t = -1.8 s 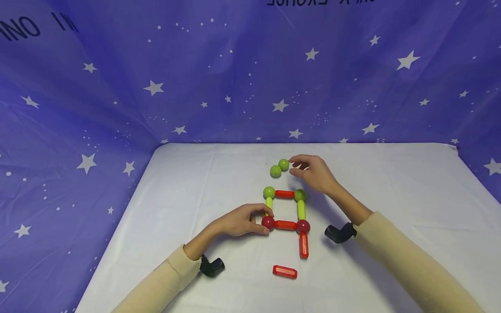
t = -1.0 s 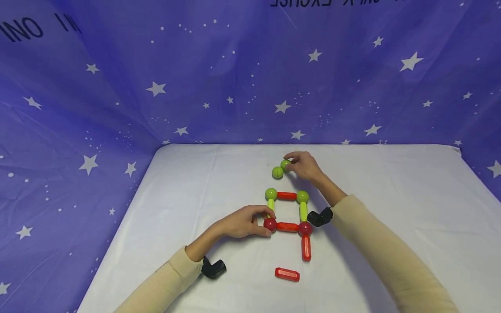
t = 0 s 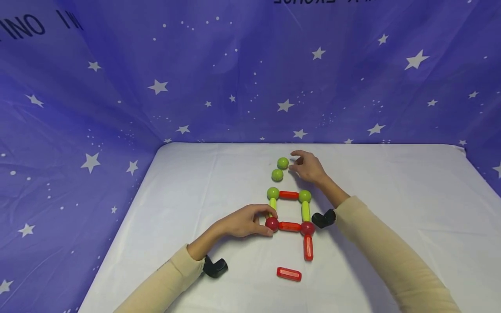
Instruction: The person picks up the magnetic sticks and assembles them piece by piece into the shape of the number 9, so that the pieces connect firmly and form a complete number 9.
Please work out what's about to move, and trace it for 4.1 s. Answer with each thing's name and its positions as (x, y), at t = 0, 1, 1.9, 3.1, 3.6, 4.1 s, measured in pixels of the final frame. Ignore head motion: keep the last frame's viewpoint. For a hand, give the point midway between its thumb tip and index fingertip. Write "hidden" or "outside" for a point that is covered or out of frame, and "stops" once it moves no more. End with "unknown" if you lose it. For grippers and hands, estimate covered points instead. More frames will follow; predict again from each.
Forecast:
green magnetic ball: (283, 163) (277, 163) (278, 164) (288, 170) (296, 183) (300, 193)
right hand: (290, 162) (278, 161) (278, 163) (287, 171) (297, 183) (299, 194)

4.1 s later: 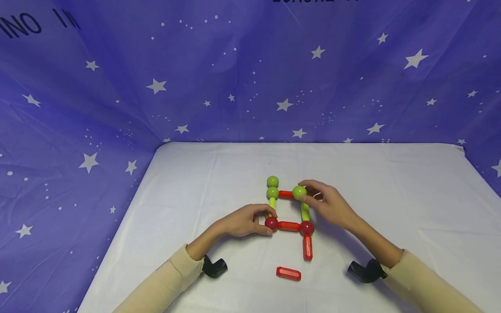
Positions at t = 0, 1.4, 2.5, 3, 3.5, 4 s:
green magnetic ball: (299, 192) (313, 235) (311, 268) stops
right hand: (299, 194) (312, 237) (310, 270) stops

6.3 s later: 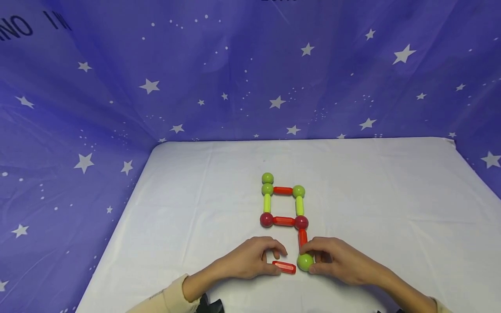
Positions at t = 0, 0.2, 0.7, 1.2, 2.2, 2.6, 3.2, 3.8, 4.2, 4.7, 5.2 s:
left hand: (282, 267) (282, 268) (280, 266) (279, 265) (282, 263) (282, 262) (282, 261) (279, 254) (268, 207) (264, 178) (267, 175)

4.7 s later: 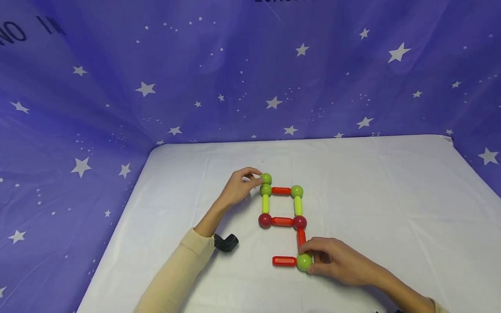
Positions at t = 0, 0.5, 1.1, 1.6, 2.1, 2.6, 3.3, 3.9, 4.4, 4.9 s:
green magnetic ball: (265, 178) (266, 179) (265, 178) (264, 178) (262, 178) (257, 180) (255, 192) (252, 209) (250, 226) (252, 239)
left hand: (262, 179) (265, 175) (264, 177) (263, 176) (260, 175) (255, 177) (252, 188) (249, 206) (248, 223) (250, 237)

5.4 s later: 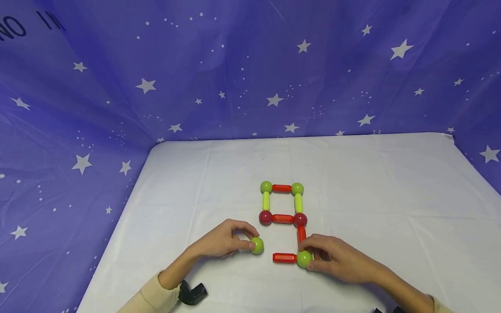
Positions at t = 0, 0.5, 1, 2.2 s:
green magnetic ball: (257, 246) (258, 252) (261, 255) hidden
left hand: (255, 245) (257, 251) (260, 254) unknown

